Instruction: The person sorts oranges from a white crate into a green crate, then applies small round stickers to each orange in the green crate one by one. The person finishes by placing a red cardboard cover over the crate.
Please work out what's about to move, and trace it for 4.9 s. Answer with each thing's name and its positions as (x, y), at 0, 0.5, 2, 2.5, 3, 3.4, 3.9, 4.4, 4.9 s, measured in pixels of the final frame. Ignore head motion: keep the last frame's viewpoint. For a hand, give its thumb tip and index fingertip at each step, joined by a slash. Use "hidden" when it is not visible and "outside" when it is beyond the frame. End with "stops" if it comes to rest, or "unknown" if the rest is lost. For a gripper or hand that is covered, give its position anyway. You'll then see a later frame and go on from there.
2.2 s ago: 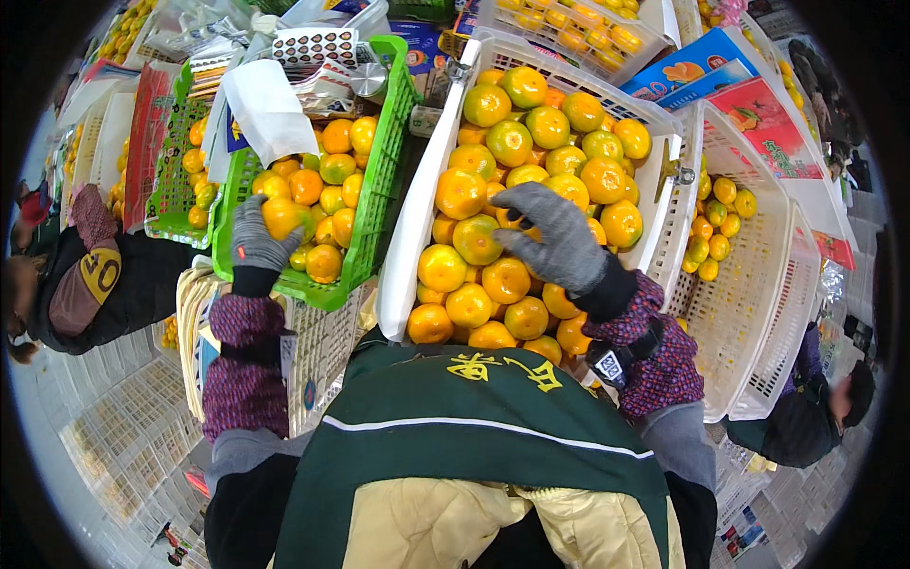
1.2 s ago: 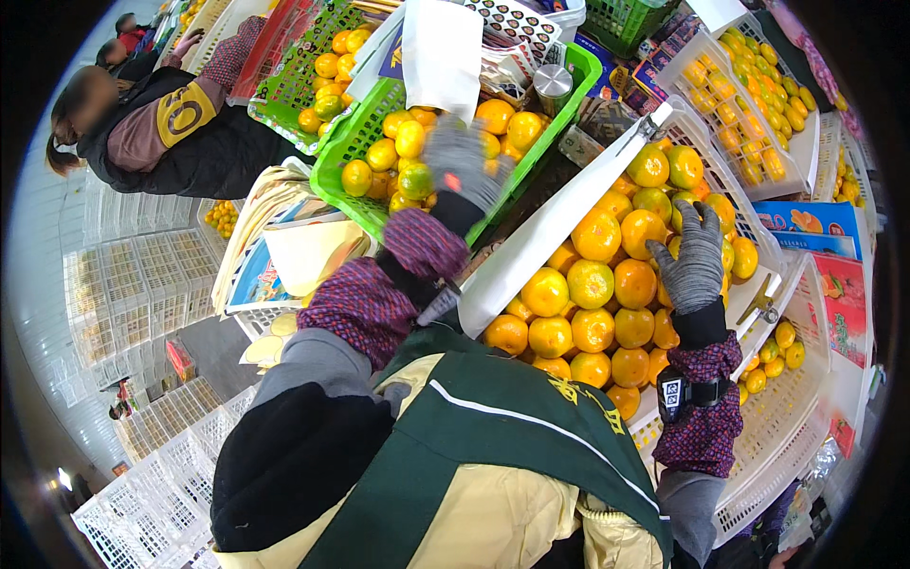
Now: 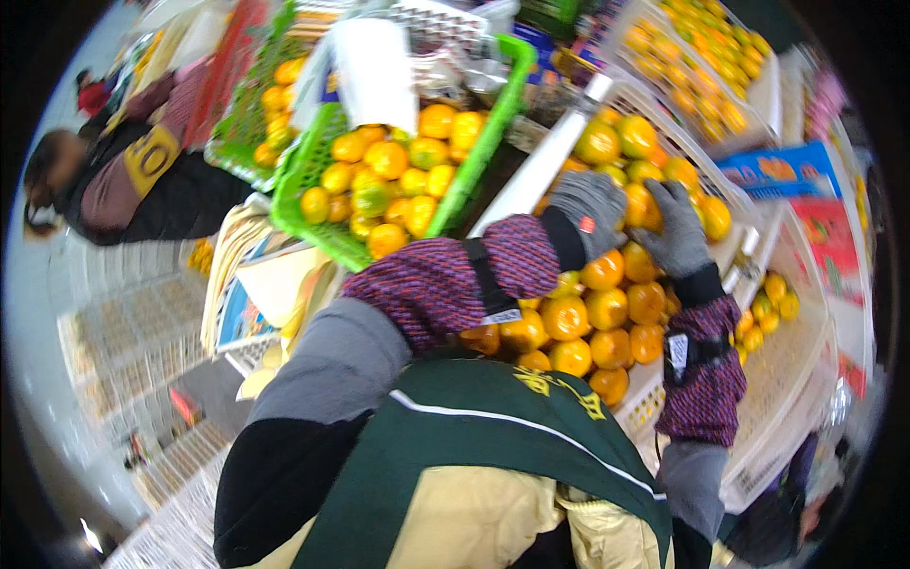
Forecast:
deep orange mandarin: hidden hidden (715, 246) (683, 250) (713, 245) stops
golden mandarin: hidden hidden hidden hidden (663, 222) (676, 199) stops
left hand: (618, 237)/(610, 201) (420, 153)/(404, 128) (643, 231)/(653, 190) (384, 210)/(389, 181) (629, 215)/(630, 182) (658, 234)/(653, 195) (556, 174)/(562, 145) (441, 155)/(404, 134) (602, 260)/(626, 202)
right hand: (637, 232)/(648, 183) (659, 237)/(682, 193) (721, 268)/(740, 220) (690, 269)/(704, 230) (638, 250)/(678, 192) (665, 221)/(688, 176) (687, 239)/(714, 193) (671, 249)/(687, 211) (616, 277)/(634, 200)

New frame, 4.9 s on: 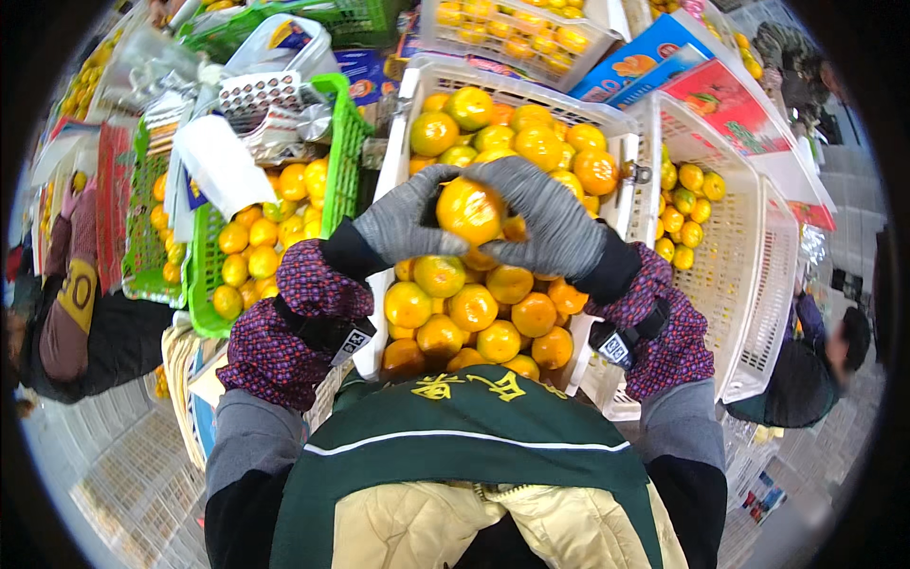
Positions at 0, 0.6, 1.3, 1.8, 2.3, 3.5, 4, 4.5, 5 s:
round mandarin: (471, 209) (579, 127) (575, 123) stops
large orange mandarin: hidden hidden (327, 174) (334, 171) (368, 208) (301, 231) (420, 236) (452, 95) (447, 95)
green-tinged mandarin: (434, 134) (434, 134) (434, 134) (434, 134) (434, 134) (437, 153) (428, 156) stops
left hand: (465, 245)/(475, 177) (567, 164)/(546, 135) (576, 164)/(559, 119) (337, 195)/(331, 152) (389, 251)/(348, 177) (321, 269)/(287, 198) (395, 222)/(440, 273) (315, 322)/(299, 276) (309, 279)/(313, 262)
right hand: (493, 252)/(473, 173) (577, 144)/(586, 109) (588, 142)/(582, 103) (573, 192)/(573, 160) (388, 228)/(387, 169) (437, 172)/(436, 121) (418, 279)/(389, 199) (446, 121)/(462, 70) (448, 111)/(461, 72)

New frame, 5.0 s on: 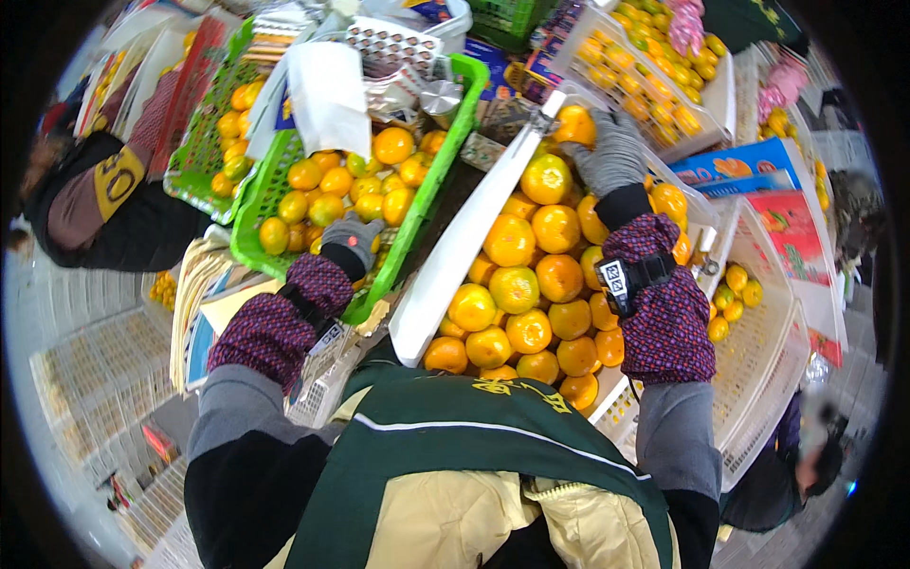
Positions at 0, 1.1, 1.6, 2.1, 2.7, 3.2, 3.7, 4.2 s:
yellow mandarin: hidden (369, 199) (609, 174) (620, 162) stops
yellow-orange mandarin: hidden hidden hidden hidden (396, 199) (346, 238) hidden hidden
bright orange mandarin: (392, 145) (392, 145) (392, 145) (392, 145) (392, 145) (392, 145) (410, 160) (433, 181)
left hand: (368, 244)/(376, 229) (382, 231)/(345, 162) (389, 239)/(390, 210) (359, 263)/(375, 226) (369, 187)/(400, 169) (356, 248)/(343, 216) (408, 151)/(417, 131) (429, 163)/(435, 159)
right hand: (569, 143)/(592, 112) (546, 212)/(553, 172) (594, 200)/(625, 152) (612, 179)/(634, 142) (622, 173)/(644, 136) (591, 260)/(595, 227) (581, 276)/(583, 247) (547, 281)/(563, 224)

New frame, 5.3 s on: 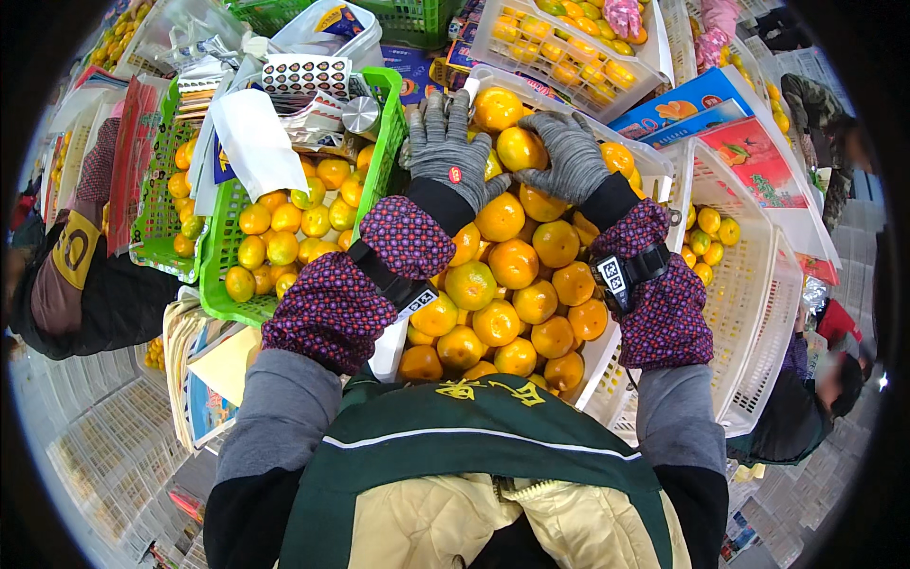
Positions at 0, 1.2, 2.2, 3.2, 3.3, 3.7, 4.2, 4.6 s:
bright orange mandarin: (520, 149) (509, 152) (542, 134) hidden hidden hidden hidden hidden
left hand: (504, 179)/(478, 135) (498, 178)/(481, 140) (538, 162)/(519, 122) (544, 214)/(544, 181) (542, 200)/(541, 167) (543, 208)/(546, 158) (542, 189)/(535, 157) (548, 195)/(536, 140)
right hand: (521, 172)/(522, 118) (510, 171)/(503, 134) (556, 155)/(547, 109) (487, 120)/(507, 82) (479, 123)/(501, 81) (620, 140)/(634, 127) (551, 166)/(563, 155) (553, 149)/(579, 129)

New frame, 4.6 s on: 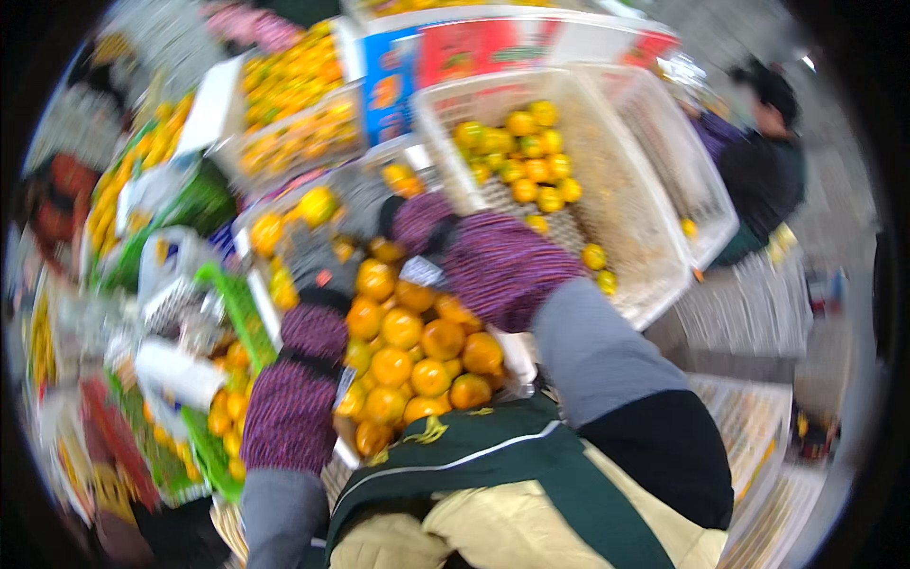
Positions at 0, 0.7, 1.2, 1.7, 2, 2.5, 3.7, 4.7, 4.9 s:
gray work glove: hidden hidden hidden hidden hidden (520, 457) (609, 402) (273, 410) (267, 437)
left hand: (359, 249)/(319, 222) (255, 439)/(240, 428) (242, 404)/(224, 409) (199, 353)/(201, 362) (381, 447)/(377, 424) (474, 478)/(474, 455) (512, 468)/(512, 461) (246, 443)/(242, 441) (243, 417)/(228, 416)
right hand: (328, 218)/(337, 185) (304, 182)/(304, 129) (355, 213)/(346, 168) (396, 297)/(378, 263) (369, 514)/(298, 442) (545, 535)/(459, 517) (626, 448)/(573, 455) (638, 563)/outside outside

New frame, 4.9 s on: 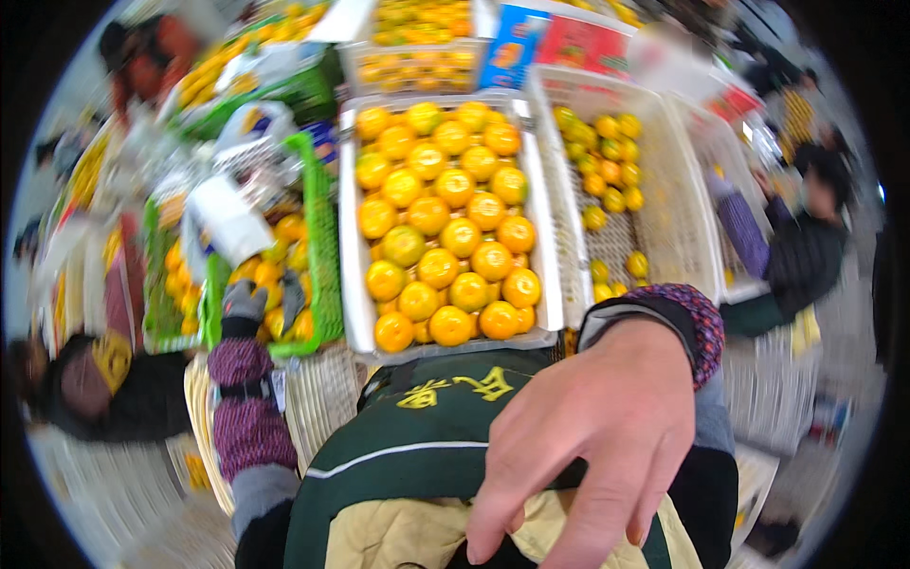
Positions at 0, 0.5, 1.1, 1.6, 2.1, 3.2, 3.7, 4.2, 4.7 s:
white paper sheet: (229, 219) (218, 206) (239, 224) (212, 279) (230, 335) (247, 324) stops
small yellow-green mandarin: (613, 257) (613, 257) (613, 257) (613, 257) (583, 222) (615, 278) (619, 293) hidden hidden
small green mandarin: (559, 242) (559, 242) (559, 242) (559, 242) (559, 242) (559, 242) (559, 242) (553, 247) (553, 288)
left hand: (267, 286)/(251, 283) (263, 205)/(234, 210) (238, 188)/(213, 196) (165, 288)/(162, 298) (183, 356)/(178, 360) (208, 348)/(198, 350) (213, 348)/(208, 349) stops
right hand: (657, 549)/outside (555, 391)/(540, 329) (553, 361)/(550, 342) (616, 227)/(615, 210) (563, 238)/(577, 227) (609, 302)/(606, 281) (618, 318)/(615, 298) (555, 265)/(546, 236) (557, 279)/(550, 263)

